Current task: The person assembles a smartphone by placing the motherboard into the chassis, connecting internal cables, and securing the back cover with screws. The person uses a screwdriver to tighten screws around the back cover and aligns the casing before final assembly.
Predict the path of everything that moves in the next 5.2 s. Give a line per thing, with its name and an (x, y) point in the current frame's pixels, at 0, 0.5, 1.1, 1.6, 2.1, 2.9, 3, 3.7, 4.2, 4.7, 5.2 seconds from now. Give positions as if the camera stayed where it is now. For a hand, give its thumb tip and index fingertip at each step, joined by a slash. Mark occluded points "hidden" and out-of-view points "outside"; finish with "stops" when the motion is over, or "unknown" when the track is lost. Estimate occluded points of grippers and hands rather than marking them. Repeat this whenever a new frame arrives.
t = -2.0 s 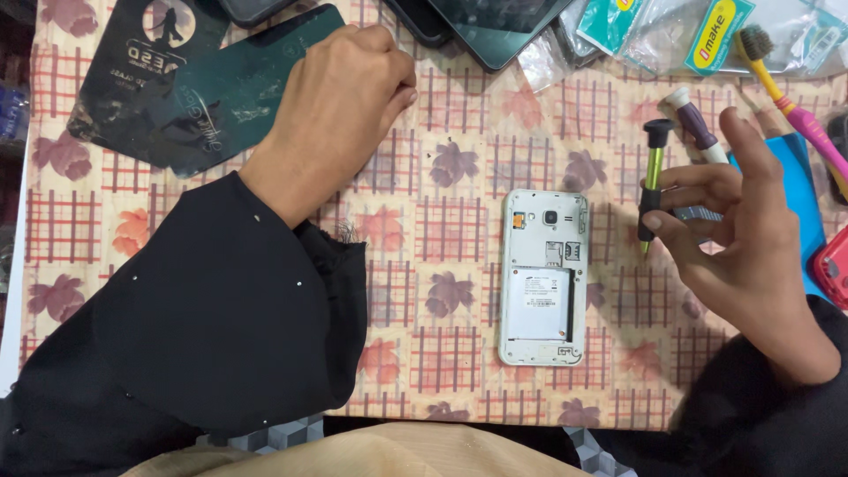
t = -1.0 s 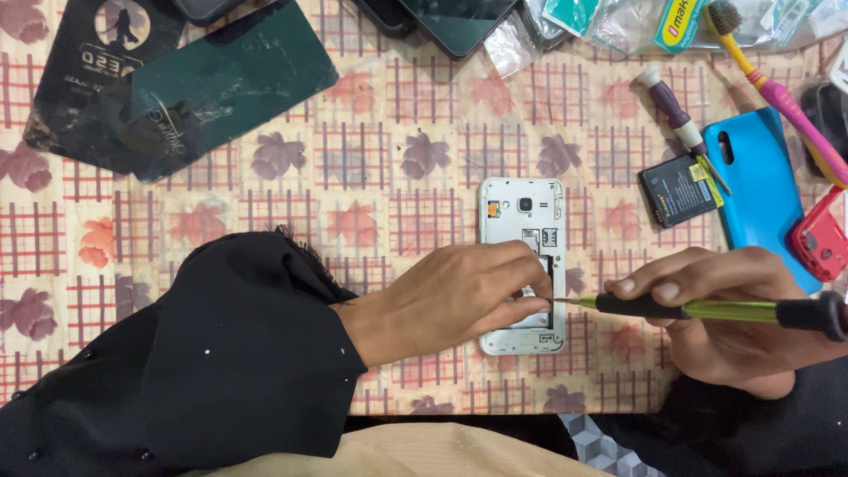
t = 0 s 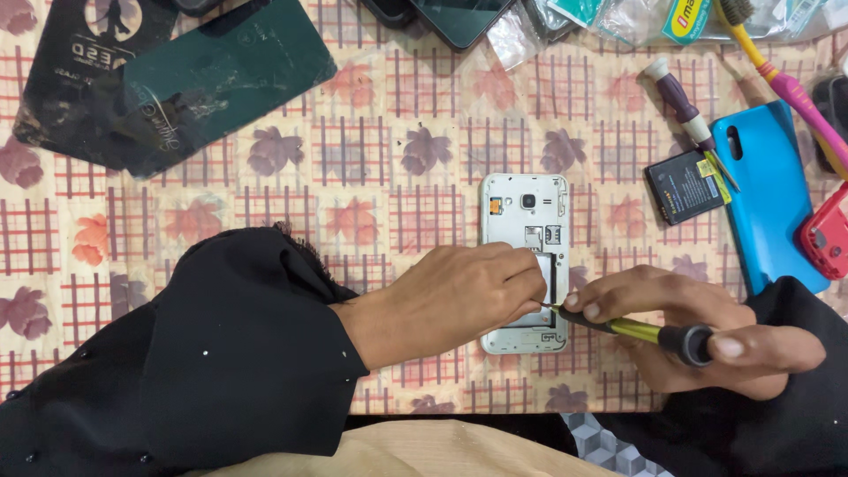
green and black screwdriver: (633, 329) (639, 329) (639, 331) (649, 387) (634, 397) (623, 405) (623, 410) (620, 404) (607, 395) (617, 397) (615, 378)
left hand: (535, 312)/(526, 295) (535, 303)/(528, 291) (535, 301)/(527, 292) (534, 301)/(527, 289) (533, 301)/(527, 289) (532, 296)/(524, 284) (532, 297)/(524, 285) (539, 284)/(532, 272) (326, 124)/(329, 105) (301, 88)/(311, 80) (303, 81)/(305, 79)
right hand: (620, 342)/(634, 316) (691, 347)/(605, 319) (704, 345)/(610, 323) (734, 403)/(611, 371) (710, 422)/(599, 380) (677, 449)/(572, 371) (671, 438)/(580, 367) (658, 429)/(573, 357) (664, 426)/(580, 372) (645, 434)/(564, 358) (667, 401)/(574, 355)

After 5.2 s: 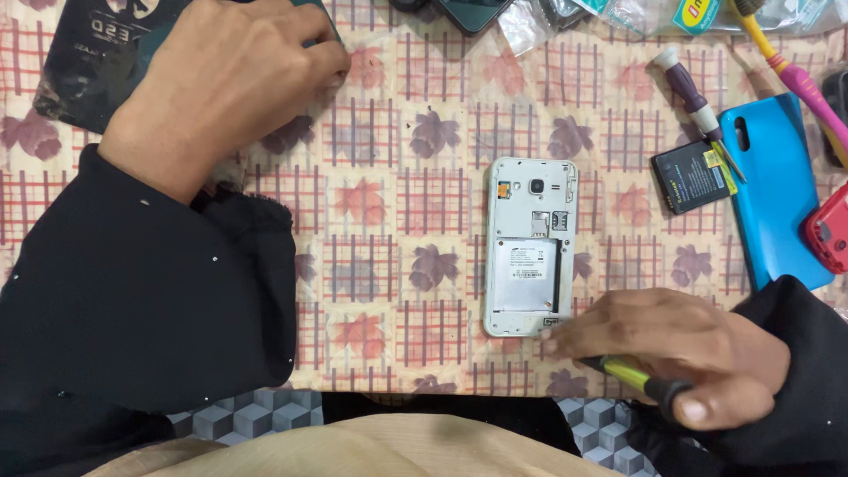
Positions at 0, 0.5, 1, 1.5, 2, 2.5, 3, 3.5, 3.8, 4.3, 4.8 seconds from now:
green and black screwdriver: (621, 372) (610, 379) (701, 370) (686, 382) (683, 386) (681, 386) (629, 386) (604, 399) (606, 393) (625, 379) (619, 394)
left hand: (313, 57)/(315, 54) (403, 110)/(396, 108) (517, 322)/(517, 312) (518, 326)/(518, 314) (519, 328)/(519, 316) (517, 332)/(522, 312) (522, 309)/(523, 286) (525, 303)/(527, 282) (502, 221)/(501, 202) (343, 119)/(352, 108) (273, 107)/(292, 99)
right hand: (674, 398)/(580, 347) (670, 407)/(581, 344) (632, 375)/(644, 327) (638, 388)/(637, 336) (632, 394)/(627, 342) (624, 397)/(627, 356) (715, 418)/(585, 365) (673, 436)/(566, 355) (673, 436)/(558, 351) (688, 393)/(591, 346) (692, 431)/(573, 366)

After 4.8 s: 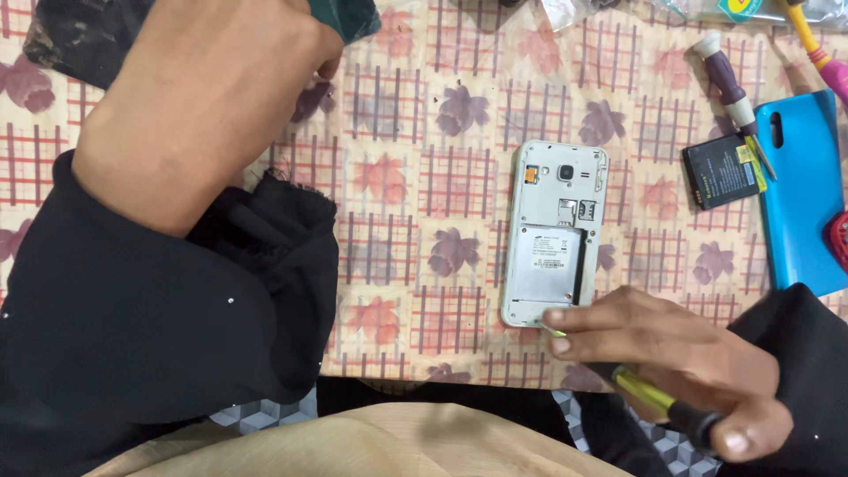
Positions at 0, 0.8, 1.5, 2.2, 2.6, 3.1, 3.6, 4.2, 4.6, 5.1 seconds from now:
green and black screwdriver: (633, 384) (632, 389) (646, 393) (719, 387) (711, 400) (690, 405) (660, 380) (607, 393) (594, 389) (578, 377)
left hand: (284, 58)/(305, 50) (404, 149)/(389, 142) (495, 284)/(493, 277) (518, 336)/(517, 321) (527, 344)/(533, 311) (524, 343)/(538, 309) (545, 320)/(535, 270) (546, 287)/(537, 250) (508, 171)/(507, 160) (431, 82)/(435, 65)
right hand: (710, 427)/(584, 353) (714, 427)/(595, 347) (643, 413)/(596, 343) (667, 405)/(657, 355) (653, 400)/(651, 357) (671, 400)/(643, 367) (614, 385)/(611, 342) (601, 382)/(575, 338) (608, 433)/(517, 349) (639, 411)/(549, 345)

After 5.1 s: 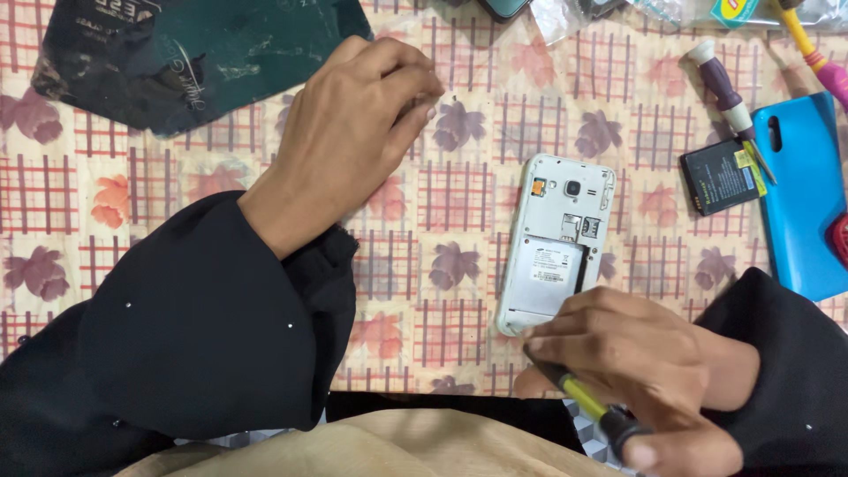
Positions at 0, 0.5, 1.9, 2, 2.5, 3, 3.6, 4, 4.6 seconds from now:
green and black screwdriver: (578, 391) (570, 367) (569, 359) (566, 353) (581, 366) (571, 356) (695, 373) (688, 381) (683, 384)
left hand: (428, 105)/(432, 89) (432, 115)/(425, 98) (493, 299)/(496, 279) (491, 300)/(490, 277) (496, 270)/(494, 245) (498, 267)/(491, 248) (510, 311)/(508, 278) (517, 320)/(515, 284) (515, 328)/(522, 292)
right hand: (638, 426)/(549, 359) (625, 414)/(539, 344) (623, 382)/(541, 332) (604, 374)/(526, 330) (566, 391)/(599, 357) (624, 393)/(556, 338) (618, 396)/(628, 340) (630, 372)/(653, 352) (620, 385)/(634, 360)

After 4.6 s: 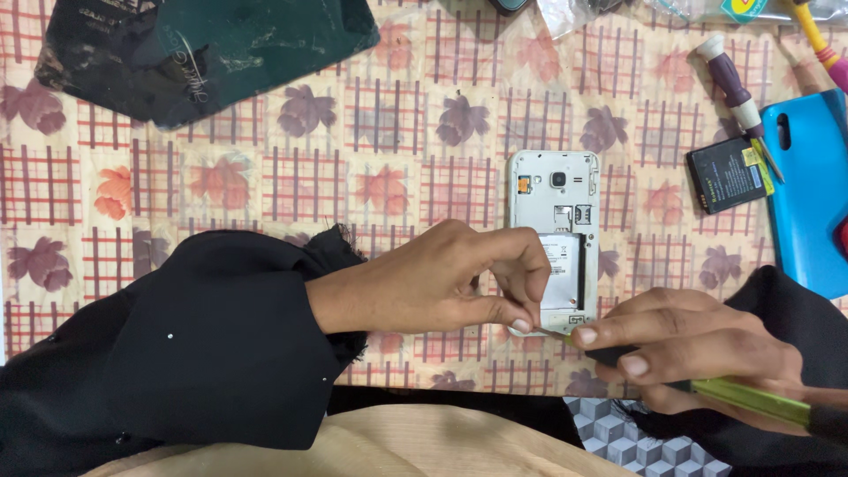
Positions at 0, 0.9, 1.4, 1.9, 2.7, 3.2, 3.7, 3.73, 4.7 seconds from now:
green and black screwdriver: (696, 384) (733, 392) (728, 389) (724, 201) (672, 199) (685, 180) (687, 162) (688, 157) (731, 242)
left hand: (524, 325)/(531, 289) (518, 256)/(528, 228) (520, 255)/(531, 227) (493, 179)/(504, 160) (466, 117)/(478, 102) (427, 66)/(430, 52) (462, 110)/(455, 92) (462, 108)/(455, 91) (524, 238)/(532, 211)
right hand: (630, 385)/(645, 359) (668, 358)/(676, 359) (671, 365)/(677, 351) (654, 211)/(846, 232) (603, 217)/(670, 170) (634, 201)/(753, 164) (619, 195)/(756, 150) (623, 195)/(759, 145) (615, 267)/(689, 228)

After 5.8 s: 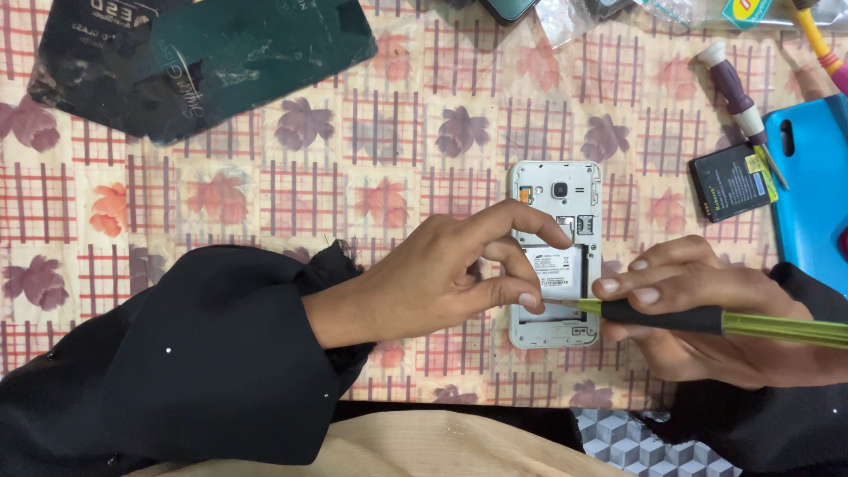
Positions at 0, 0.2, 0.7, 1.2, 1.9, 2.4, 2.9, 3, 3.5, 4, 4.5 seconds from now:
green and black screwdriver: (716, 321) (710, 322) (682, 244) (643, 255) (621, 214) (623, 244) (615, 246) (604, 265) (638, 254) (599, 251) (599, 261)
left hand: (540, 295)/(562, 240) (539, 307)/(564, 254) (499, 201)/(508, 175) (504, 204)/(511, 173) (448, 107)/(464, 79) (396, 42)/(389, 26) (416, 68)/(400, 57) (446, 93)/(429, 83) (466, 5)/outside outside outside
right hand: (629, 345)/(649, 299) (652, 357)/(635, 313) (610, 249)/(805, 263) (672, 271)/(586, 255) (584, 237)/(659, 197) (575, 257)/(692, 224) (558, 264)/(657, 224) (567, 267)/(646, 244) (563, 253)/(711, 252) (554, 257)/(578, 249) (548, 268)/(627, 260)

